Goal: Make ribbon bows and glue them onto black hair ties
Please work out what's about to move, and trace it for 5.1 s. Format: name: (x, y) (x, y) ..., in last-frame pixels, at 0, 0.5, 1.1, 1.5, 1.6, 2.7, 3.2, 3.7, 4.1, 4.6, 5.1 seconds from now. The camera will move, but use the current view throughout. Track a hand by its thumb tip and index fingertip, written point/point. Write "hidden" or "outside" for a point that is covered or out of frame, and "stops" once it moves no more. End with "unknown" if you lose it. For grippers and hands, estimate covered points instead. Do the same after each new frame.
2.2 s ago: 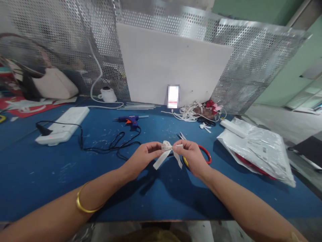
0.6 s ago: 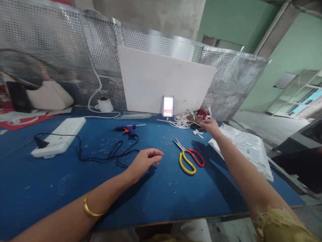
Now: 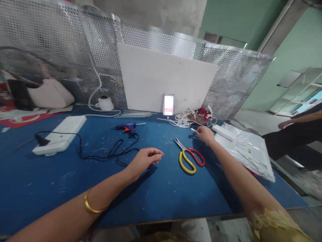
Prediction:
white ribbon bow: (195, 132) (166, 148) (165, 155) (152, 140) (153, 139) (162, 171) stops
black hair tie: hidden (161, 155) (161, 155) (161, 155) (162, 154) (160, 157) (137, 137) (135, 132) (138, 134) (145, 140) (156, 143)
blue hot glue gun: (128, 128) (128, 128) (128, 128) (128, 128) (128, 128) (128, 128) (128, 128) (125, 129) (125, 128) (170, 124) (189, 133)
left hand: (164, 156)/(165, 156) (164, 151)/(166, 146) (165, 157)/(164, 159) (153, 140)/(152, 143) (153, 140)/(152, 144) (163, 154)/(164, 156) (145, 133)/(147, 135) (142, 131)/(145, 135) (147, 134)/(149, 138) (152, 139)/(153, 143) (154, 142)/(156, 144)
right hand: (195, 133)/(196, 134) (172, 149)/(173, 149) (166, 154)/(167, 156) (173, 149)/(171, 149) (169, 157)/(166, 155) (168, 156)/(168, 156) (161, 140)/(161, 141) (128, 125)/(131, 126) (127, 126)/(129, 126) (167, 125)/(167, 126) (190, 137)/(182, 137)

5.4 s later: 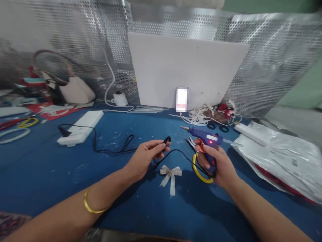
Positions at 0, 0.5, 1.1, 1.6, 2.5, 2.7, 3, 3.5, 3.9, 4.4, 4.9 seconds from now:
blue hot glue gun: (206, 140) (196, 164) (195, 164) (194, 165) (194, 166) (195, 165) (195, 164) (195, 165) (195, 165) (196, 163) (207, 158)
left hand: (166, 144)/(169, 144) (167, 148)/(171, 145) (167, 149)/(171, 145) (167, 149)/(171, 145) (167, 150)/(172, 147) (167, 150)/(172, 147) (167, 150)/(172, 146) (166, 148)/(171, 146) (168, 151)/(172, 147) (167, 149)/(171, 146) (167, 146)/(169, 143)
right hand: (203, 146)/(196, 144) (189, 171)/(190, 161) (188, 171)/(189, 165) (187, 170)/(188, 167) (186, 172)/(188, 167) (187, 171)/(188, 166) (187, 169)/(189, 166) (186, 171)/(189, 168) (186, 170)/(189, 167) (187, 169)/(190, 167) (195, 166)/(192, 164)

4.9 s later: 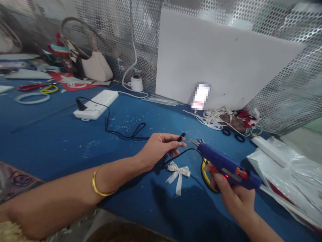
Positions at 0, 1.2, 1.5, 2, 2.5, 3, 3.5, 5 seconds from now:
white ribbon bow: (179, 172) (179, 172) (179, 172) (178, 174) (189, 164) (191, 162) (195, 161) (198, 183)
black hair tie: (181, 137) (186, 142) (185, 139) (183, 142) (185, 145) (186, 147) (186, 148) (195, 163)
blue hot glue gun: (228, 168) (151, 111) (146, 112) stops
left hand: (184, 143)/(186, 141) (187, 152)/(194, 146) (186, 148)/(192, 144) (187, 149)/(188, 145) (186, 150)/(188, 149) (190, 160)/(191, 151) (190, 159)/(191, 152) (190, 176)/(199, 172)
right hand: (214, 173)/(209, 170) (150, 111)/(149, 113) (164, 121)/(164, 120) (183, 174)/(187, 171) (195, 166)/(197, 166) (193, 165)/(194, 159) (197, 159)/(197, 160) (207, 193)/(199, 187)

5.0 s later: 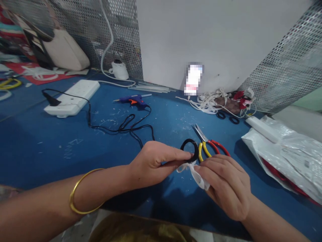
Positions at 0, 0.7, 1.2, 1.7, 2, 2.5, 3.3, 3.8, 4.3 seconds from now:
white ribbon bow: (193, 170) (192, 164) (192, 157) (190, 156) (190, 154) (192, 155) (190, 153) (200, 162) (199, 162)
black hair tie: (189, 150) (186, 148) (183, 145) (180, 146) (180, 144) hidden hidden hidden hidden
left hand: (184, 164)/(194, 159) (184, 164)/(192, 160) (181, 156)/(190, 157) (182, 153)/(183, 156) (182, 150)/(180, 155) (184, 150)/(178, 155) (184, 147)/(178, 152) (187, 157)/(182, 159) (186, 156)/(181, 159)
right hand: (202, 179)/(194, 174) (198, 162)/(194, 163) (193, 153)/(193, 157) (187, 153)/(188, 152) (187, 154)/(187, 150) (186, 153)/(186, 149) (189, 150)/(185, 148) (187, 154)/(182, 155) (186, 155)/(183, 157)

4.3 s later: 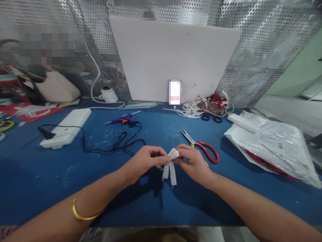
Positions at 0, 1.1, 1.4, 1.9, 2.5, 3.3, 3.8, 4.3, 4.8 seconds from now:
white ribbon bow: (170, 160) (167, 159) (168, 158) (170, 163) (169, 158) (167, 156) (168, 154) (165, 152) (176, 135)
black hair tie: hidden hidden hidden hidden hidden (170, 157) (169, 157) (169, 156) (180, 141)
left hand: (171, 159)/(168, 163) (170, 156)/(167, 161) (170, 153)/(167, 162) (173, 161)/(168, 168) (172, 156)/(166, 163) (169, 154)/(164, 159) (168, 152)/(165, 158) (168, 149)/(164, 156) (180, 133)/(173, 139)
right hand: (173, 159)/(170, 161) (171, 161)/(171, 163) (172, 159)/(172, 162) (172, 159)/(170, 160) (172, 159)/(173, 162) (170, 161)/(168, 159) (168, 163)/(168, 163) (169, 158)/(170, 160) (179, 135)/(176, 142)

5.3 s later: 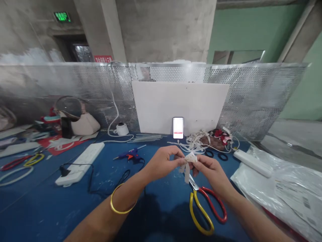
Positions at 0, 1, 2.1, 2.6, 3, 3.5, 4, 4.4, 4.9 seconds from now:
white ribbon bow: (189, 161) (186, 161) (188, 157) (184, 158) (189, 161) (198, 160) (188, 162) (187, 160) (188, 162)
left hand: (185, 162)/(184, 163) (188, 158)/(185, 163) (186, 151)/(189, 154) (188, 155)/(189, 159) (193, 158)/(193, 162) (186, 150)/(198, 160) (192, 160)/(190, 163) stops
right hand: (191, 162)/(189, 170) (191, 162)/(189, 169) (198, 165)/(191, 160) (202, 166)/(198, 154) (198, 155)/(196, 159) (197, 156)/(194, 159) (192, 158)/(190, 161) stops

